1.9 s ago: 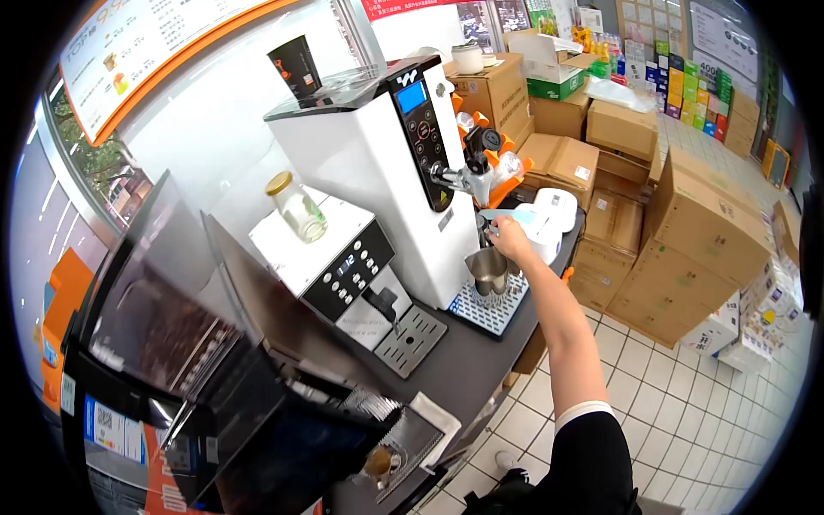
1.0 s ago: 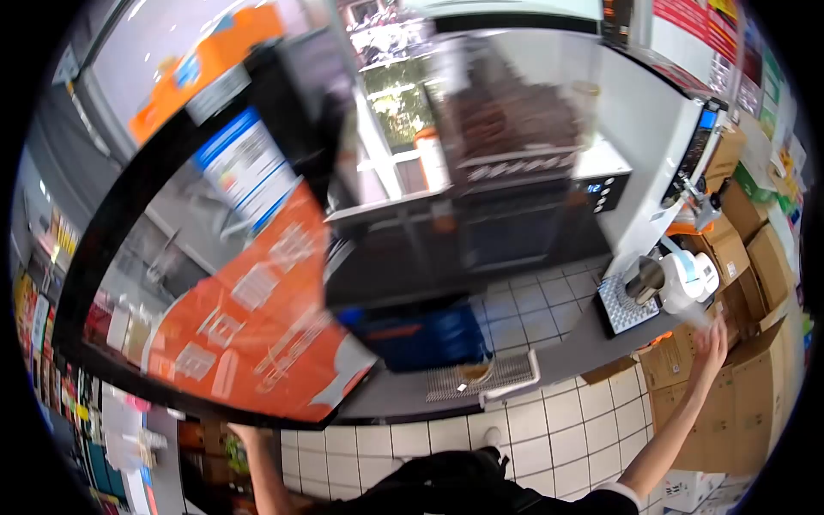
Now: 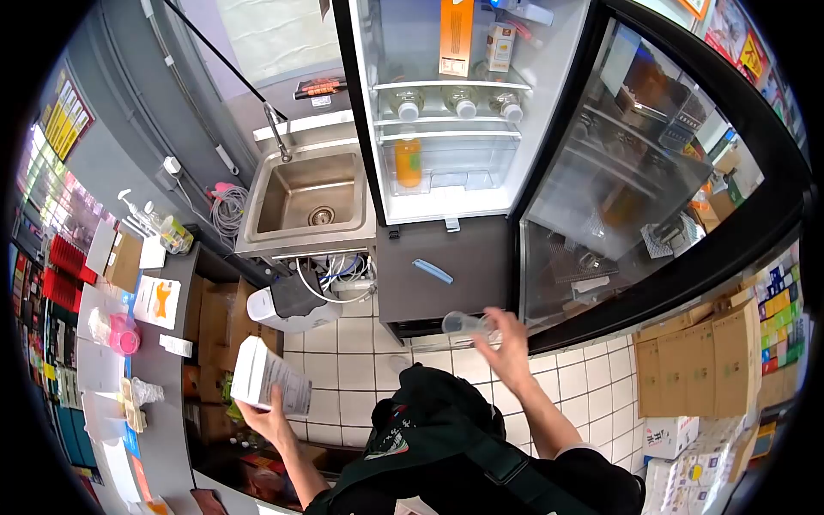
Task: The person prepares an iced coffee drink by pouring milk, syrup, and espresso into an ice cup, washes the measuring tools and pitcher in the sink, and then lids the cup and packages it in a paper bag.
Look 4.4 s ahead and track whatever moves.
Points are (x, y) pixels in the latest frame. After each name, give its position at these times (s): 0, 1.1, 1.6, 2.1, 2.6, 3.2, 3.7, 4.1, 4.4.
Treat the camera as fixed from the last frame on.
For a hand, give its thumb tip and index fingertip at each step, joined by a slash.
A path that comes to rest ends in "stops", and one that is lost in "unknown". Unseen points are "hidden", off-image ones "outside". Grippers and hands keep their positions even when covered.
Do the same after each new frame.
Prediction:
white milk carton: (270, 379) (200, 311) (196, 305) (165, 333) (135, 439) (115, 436) (98, 429) (93, 419) (90, 413)
clear plastic measuring cylinder: (470, 327) (537, 246) (529, 245) (255, 272) (139, 385) (130, 401) (120, 395) (116, 391) (117, 388)
left hand: (275, 386)/(246, 379) (195, 314)/(180, 309) (194, 309)/(178, 304) (171, 341)/(157, 339) (140, 440)/(131, 443) (117, 436)/(107, 430) (98, 421)/(89, 412) (94, 415)/(83, 400) (93, 409)/(82, 396)
right hand: (476, 338)/(489, 311) (548, 240)/(577, 252) (545, 240)/(563, 249) (272, 295)/(264, 290) (151, 391)/(147, 386) (135, 408)/(130, 397) (127, 402)/(122, 393) (123, 398)/(119, 391) (124, 396)/(119, 390)

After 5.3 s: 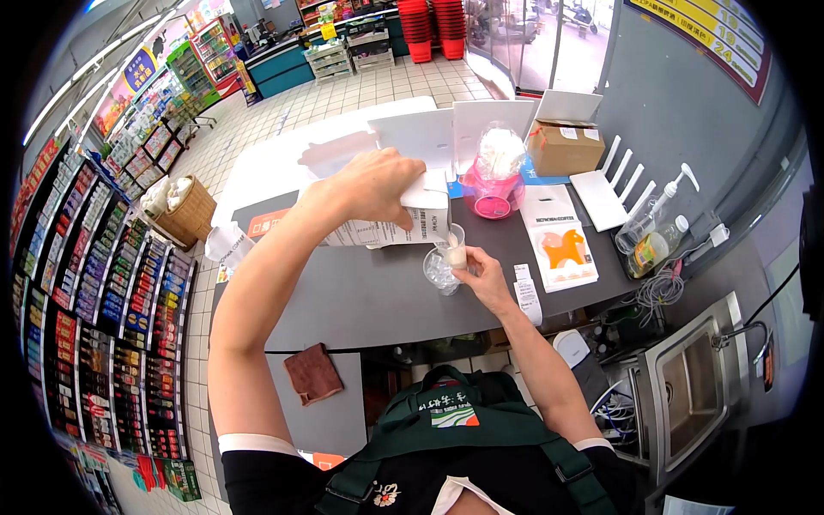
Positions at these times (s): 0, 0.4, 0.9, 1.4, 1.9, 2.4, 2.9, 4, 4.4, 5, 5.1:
white milk carton: (393, 215) (395, 213) (397, 207) (400, 206) (398, 218) (389, 238) (383, 259) (386, 274) (388, 278) (400, 253) (404, 244)
clear plastic measuring cylinder: (455, 248) (455, 249) (455, 247) (458, 247) (461, 251) (469, 255) (475, 267) (465, 257) stops
left hand: (404, 225)/(407, 187) (403, 221)/(404, 185) (401, 212)/(403, 180) (403, 213)/(408, 180) (403, 227)/(406, 195) (394, 245)/(384, 210) (387, 264)/(373, 236) (391, 279)/(378, 252) (394, 283)/(382, 253) (406, 259)/(399, 228) (407, 252)/(400, 220)
right hand: (453, 272)/(455, 252) (454, 272)/(457, 250) (455, 271)/(458, 250) (458, 270)/(461, 250) (462, 275)/(465, 255) (473, 278)/(475, 257) (489, 281)/(489, 263) (492, 252)/(484, 240) (486, 251)/(478, 239) (474, 275)/(474, 255) (472, 274)/(471, 254)

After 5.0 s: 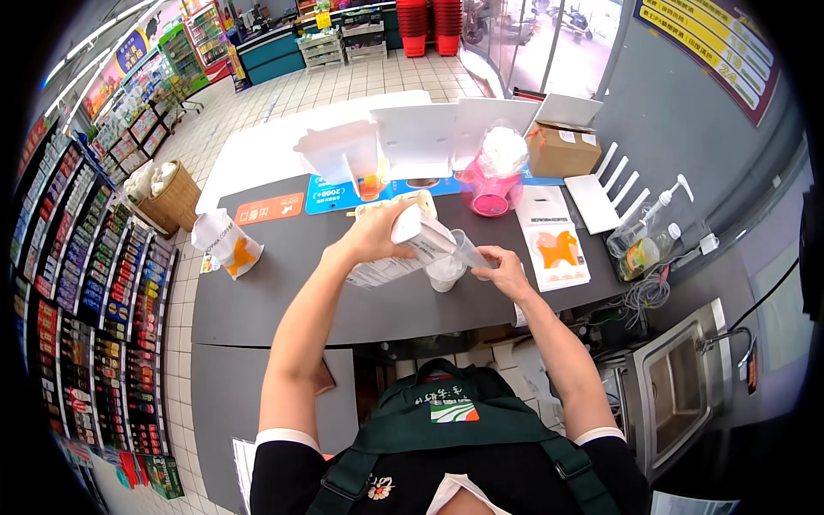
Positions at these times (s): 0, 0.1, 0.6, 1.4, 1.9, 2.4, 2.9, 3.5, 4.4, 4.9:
white milk carton: (404, 247) (409, 239) (412, 211) (432, 197) (436, 192) (434, 191) (427, 195) (416, 210) (372, 244) (363, 268)
clear plastic measuring cylinder: (470, 251) (470, 249) (477, 236) (486, 235) (489, 232) (487, 231) (484, 231) (481, 234) (480, 261) (469, 255)
left hand: (411, 254)/(404, 222) (412, 246)/(406, 213) (427, 212)/(420, 181) (448, 199)/(451, 169) (451, 194)/(456, 165) (449, 192)/(454, 164) (444, 195)/(448, 165) (428, 211)/(431, 178) (379, 251)/(360, 232) (371, 274)/(352, 263)
right hand: (475, 272)/(475, 252) (473, 271)/(472, 251) (475, 260)/(472, 239) (483, 254)/(479, 235) (485, 251)/(482, 232) (484, 250)/(481, 230) (481, 250)/(478, 230) (480, 255)/(475, 234) (493, 274)/(491, 252) (499, 257)/(490, 242)

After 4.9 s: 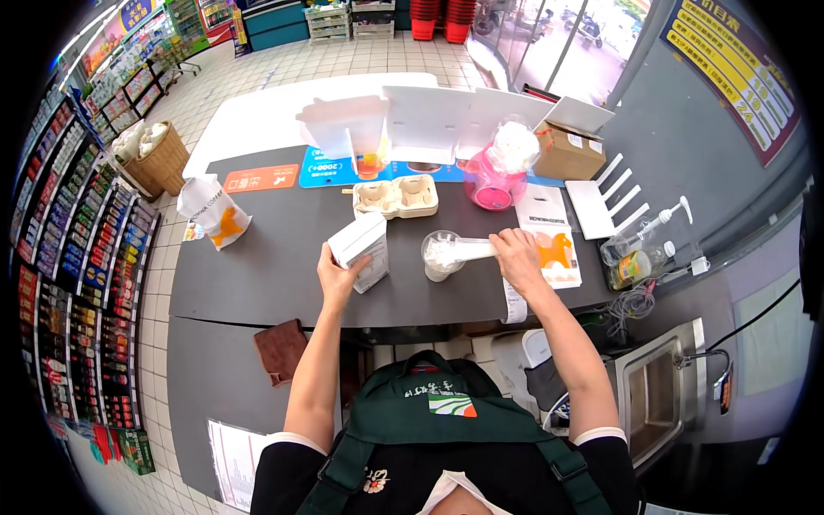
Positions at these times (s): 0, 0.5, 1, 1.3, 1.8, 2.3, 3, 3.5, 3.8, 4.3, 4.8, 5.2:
clear plastic measuring cylinder: (474, 248) (455, 245) (465, 243) (471, 246) (481, 257) stops
left hand: (368, 257)/(348, 244) (374, 267)/(349, 251) (369, 276)/(347, 258) (367, 264)/(346, 247) (356, 297)/(321, 282) (392, 394)/(364, 389) (420, 418)/(422, 410) (500, 437)/(505, 432) (510, 455)/(512, 450) (554, 477)/(545, 474) outside outside
right hand: (501, 253)/(494, 237) (470, 246)/(470, 238) (478, 247)/(479, 240) (489, 254)/(487, 243) (488, 275)/(490, 258) (469, 274)/(476, 255) (586, 359)/(599, 349) outside outside outside outside outside

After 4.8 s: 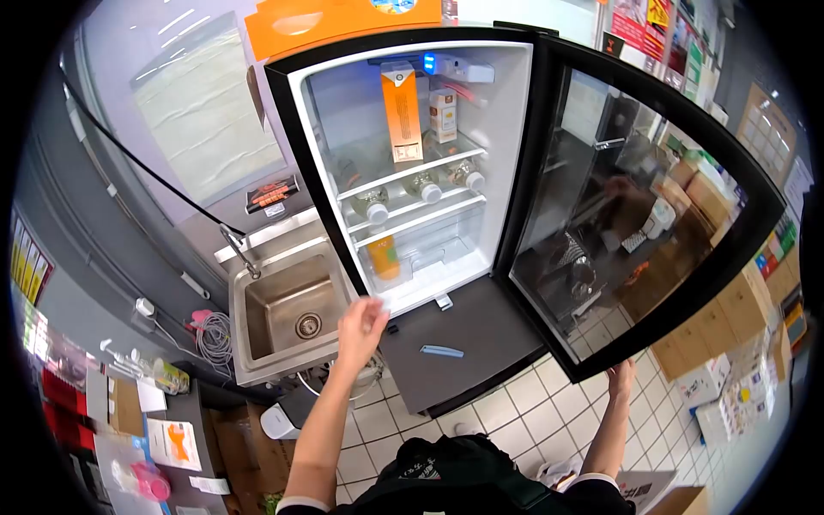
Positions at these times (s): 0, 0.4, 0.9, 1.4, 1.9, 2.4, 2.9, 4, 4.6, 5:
clear plastic bottle: (369, 205) (369, 205) (378, 213) (419, 259) (441, 382) (406, 423) (442, 315) (390, 208) (385, 200) (385, 200)
clear plastic bottle: (463, 174) (463, 174) (463, 174) (463, 174) (463, 174) (463, 174) (463, 174) (465, 174) (504, 206) (488, 318)
white bottle cap: (475, 182) (475, 182) (475, 182) (475, 182) (475, 182) (475, 182) (475, 182) (476, 182) (544, 234) (517, 292)
left hand: (391, 311)/(382, 302) (414, 215)/(392, 213) (382, 224)/(370, 238) (408, 302)/(398, 312) (460, 435)/(443, 390) (440, 450)/(396, 437) (409, 343)/(395, 299) (410, 225)/(374, 195) (408, 224)/(382, 194) (492, 341)/(461, 304)
right hand: (618, 351)/(613, 351) (578, 389)/(573, 391) (500, 384)/(501, 366) (407, 287)/(426, 243) (449, 390)/(419, 337) (395, 389)/(404, 371) (484, 315)/(466, 286) (471, 180)/(482, 183) (534, 225)/(539, 219) (502, 291)/(521, 286)

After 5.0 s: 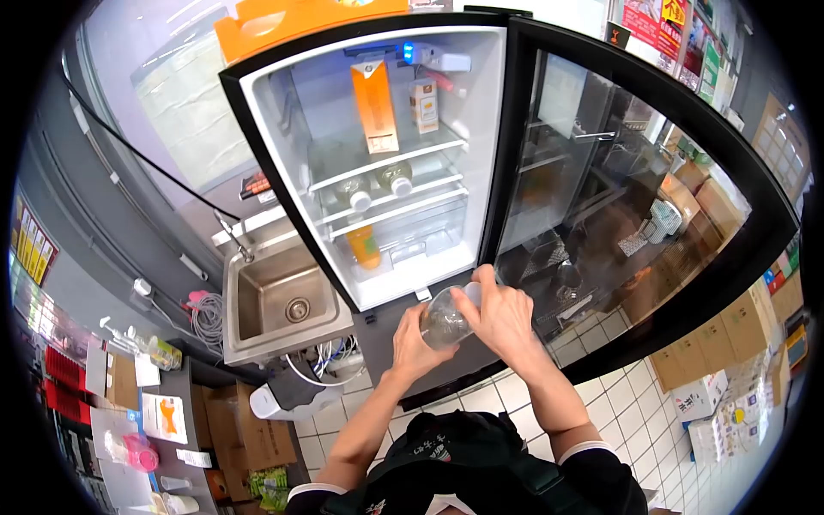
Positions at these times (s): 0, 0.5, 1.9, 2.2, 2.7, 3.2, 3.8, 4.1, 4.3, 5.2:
clear plastic bottle: (448, 318) (338, 422) outside outside outside (206, 467) (288, 424) (298, 430) (268, 441) outside
white bottle cap: (472, 295) (325, 381) hidden hidden hidden (418, 365) stops
small glass espresso cup: (568, 279) (568, 279) (568, 279) (568, 279) (568, 279) (568, 279) (568, 279) (575, 280) (602, 327) (213, 431)
left hand: (456, 342)/(425, 301) (380, 444)/(354, 397) outside/(214, 511) outside outside/(212, 510) (237, 473)/(214, 450) (315, 441)/(279, 410) (325, 448)/(284, 418) (298, 455)/(260, 428) outside
right hand: (458, 292)/(482, 288) (327, 382)/(344, 368) (385, 361)/(386, 347) (361, 352)/(362, 342) (331, 349)/(330, 347) (512, 433)/(509, 433) (569, 297)/(574, 302) (586, 291)/(582, 298) (615, 342)/(609, 347) (222, 427)/(231, 432)

